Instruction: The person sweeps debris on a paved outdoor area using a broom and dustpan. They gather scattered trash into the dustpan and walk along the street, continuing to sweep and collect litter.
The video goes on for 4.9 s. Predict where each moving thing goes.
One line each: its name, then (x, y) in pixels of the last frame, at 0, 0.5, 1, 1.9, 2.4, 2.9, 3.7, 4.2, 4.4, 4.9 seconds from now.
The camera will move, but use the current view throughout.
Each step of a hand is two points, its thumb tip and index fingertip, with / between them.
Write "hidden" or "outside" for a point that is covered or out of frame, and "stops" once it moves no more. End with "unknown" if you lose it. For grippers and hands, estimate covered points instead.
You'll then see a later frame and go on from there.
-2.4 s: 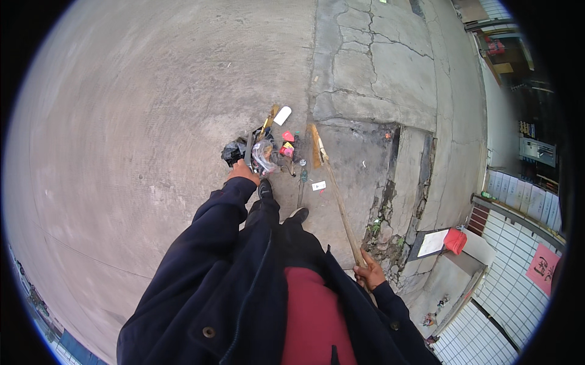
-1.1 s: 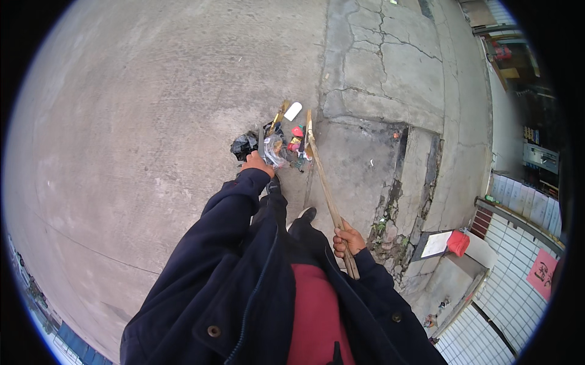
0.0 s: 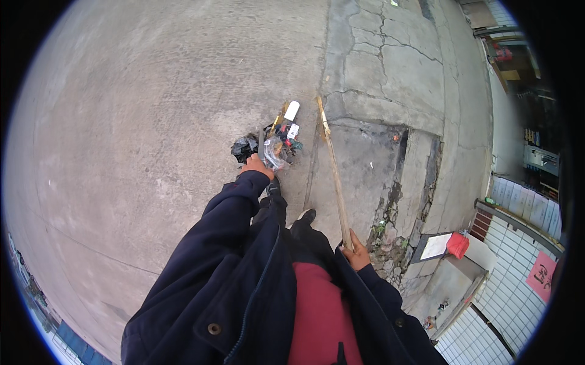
straw broom with wooden handle: (335, 175) (341, 169) (317, 162) (340, 160) (327, 150) (332, 142) (297, 145) (334, 152) (324, 152) (327, 156)
long-handled dustpan with black bag: (260, 148) (256, 147) (251, 150) (237, 158) (227, 170) (230, 170) (221, 167) (220, 168) (219, 168) (222, 163)
white plastic bottle: (292, 110) (292, 110) (284, 133) (286, 127) (286, 127) (286, 127) hidden hidden hidden hidden
clear plastic bag: (275, 153) (274, 153) (265, 153) (250, 153) (245, 172) (248, 176) (235, 175) (233, 177) (232, 178) (237, 172)
left hand: (269, 171)/(254, 158) (271, 170)/(256, 159) (273, 170)/(258, 159) (281, 167)/(268, 155) (283, 167)/(271, 155) (286, 164)/(273, 150) (272, 162)/(260, 148) (276, 163)/(263, 147) (276, 162)/(262, 147) (275, 165)/(262, 152)
right hand: (338, 247)/(350, 227) (353, 243)/(362, 218) (348, 223)/(349, 199) (375, 229)/(380, 207) (392, 213)/(395, 194) (395, 202)/(395, 181) (386, 222)/(389, 199) (395, 203)/(394, 183) (391, 202)/(392, 181) (390, 219)/(390, 199)

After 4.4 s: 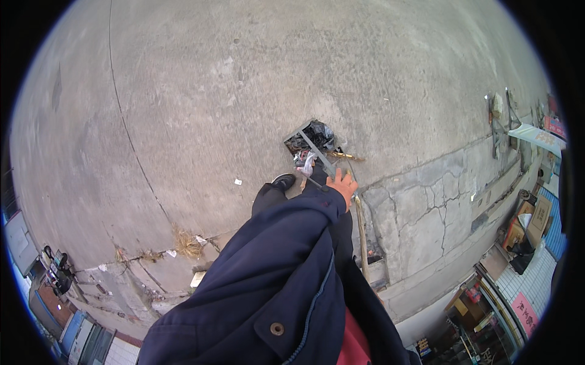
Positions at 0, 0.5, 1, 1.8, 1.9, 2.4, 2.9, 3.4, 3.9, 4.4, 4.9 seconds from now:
straw broom with wooden handle: (362, 228) (358, 231) (354, 239) (328, 249) (330, 255) (322, 253) (311, 242) (290, 221) (285, 235) (283, 228) (285, 209)
long-handled dustpan with black bag: (311, 146) (319, 149) (330, 151) (347, 168) (346, 169) (345, 168) (344, 164) (344, 160) (343, 159) (341, 155) (340, 153)
red snack package: hidden hidden hidden (345, 203) (346, 206) (343, 197) (360, 200) stops
small white card: (401, 224) (401, 224) (401, 224) (401, 224) (375, 243) (343, 206) (353, 209) (354, 206) (354, 206) (354, 202) hidden
clear plastic bag: (307, 164) (318, 169) (327, 176) (339, 187) (338, 187) (335, 189) (335, 185) (331, 177) (329, 173) (327, 168) (326, 168)
left hand: (348, 204)/(354, 184) (344, 204)/(349, 186) (339, 199)/(343, 181) (331, 189)/(339, 171) (331, 188)/(339, 170) (332, 189)/(339, 169) (330, 191)/(331, 169) (324, 179)/(325, 158) (318, 170)/(319, 149) (316, 166)/(322, 144) (318, 164)/(326, 142)
right hand: (360, 300)/(370, 289) (345, 306)/(354, 295) (331, 306)/(343, 295) (301, 281)/(306, 272) (304, 290)/(308, 278) (280, 280)/(294, 274) (252, 290)/(266, 282) (225, 245)/(241, 248) (217, 258)/(240, 263) (211, 267)/(235, 267) (225, 239)/(246, 242)

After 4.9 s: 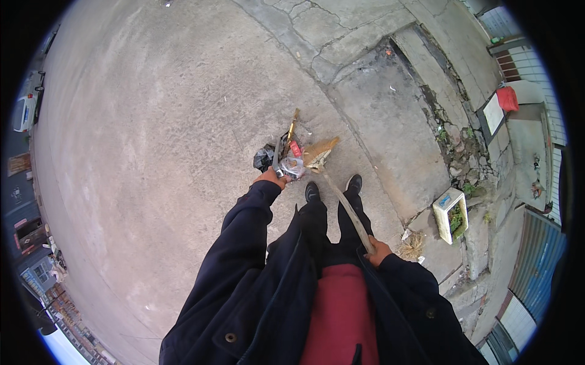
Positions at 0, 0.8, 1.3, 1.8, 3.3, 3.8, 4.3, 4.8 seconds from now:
straw broom with wooden handle: (340, 195) (356, 180) (370, 176) (328, 182) (348, 213) (357, 207) (312, 235) (306, 224)
long-handled dustpan with black bag: (275, 159) (277, 160) (272, 162) (265, 166) (263, 186) (262, 190) (253, 191) (246, 194)
white plastic bottle: hidden hidden hidden (292, 161) (277, 179) stops
red snack package: (295, 148) (295, 148) (295, 148) (278, 153) (274, 170) stops
clear plastic bag: (292, 167) (295, 167) (291, 168) (284, 170) (281, 194) (280, 195) (271, 201) (261, 202)
left hand: (289, 179)/(271, 173) (289, 178)/(270, 172) (284, 182)/(267, 184) (282, 181)/(266, 184) (270, 211)/(255, 207) (268, 207)/(254, 203) (270, 210)/(255, 205) (258, 216)/(245, 210)
right hand: (367, 253)/(373, 230) (366, 225)/(372, 206) (397, 234)/(399, 209) (353, 226)/(356, 207) (359, 257)/(364, 238) (367, 254)/(374, 234) (335, 284)/(340, 265) (310, 267)/(321, 249)

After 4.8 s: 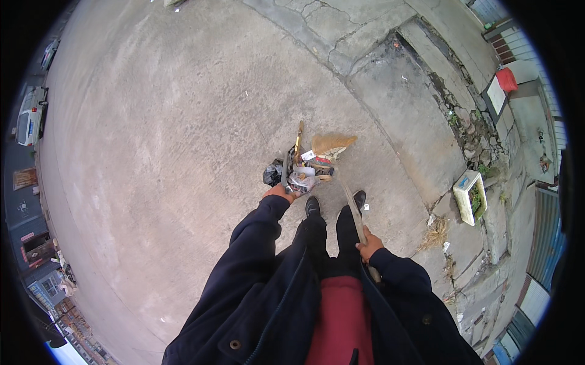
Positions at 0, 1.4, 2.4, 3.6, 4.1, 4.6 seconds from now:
straw broom with wooden handle: (350, 199) (363, 202) (342, 196) (331, 230) (354, 220) (339, 257)
long-handled dustpan with black bag: (284, 173) (277, 183) (269, 190) (263, 202) (264, 207) (258, 210)
white plastic bottle: (305, 171) (305, 171) (305, 171) (275, 185) (288, 177) (288, 177)
small white card: (308, 155) (298, 165) stops
dark strip of litter: (325, 171) (325, 171) (325, 171) (325, 171) (325, 171) (307, 218)
clear plastic bag: (302, 181) (293, 192) (286, 196) (280, 208) (282, 211) (277, 216)
left hand: (300, 195)/(283, 192) (288, 206)/(271, 200) (274, 213)/(264, 210) (266, 225)/(257, 219) (265, 221)/(252, 218) (266, 225)/(253, 223)
right hand: (359, 244)/(367, 225) (368, 253)/(377, 234) (355, 237)/(362, 219) (362, 274)/(363, 254) (361, 266)/(369, 245) (361, 300)/(366, 276)

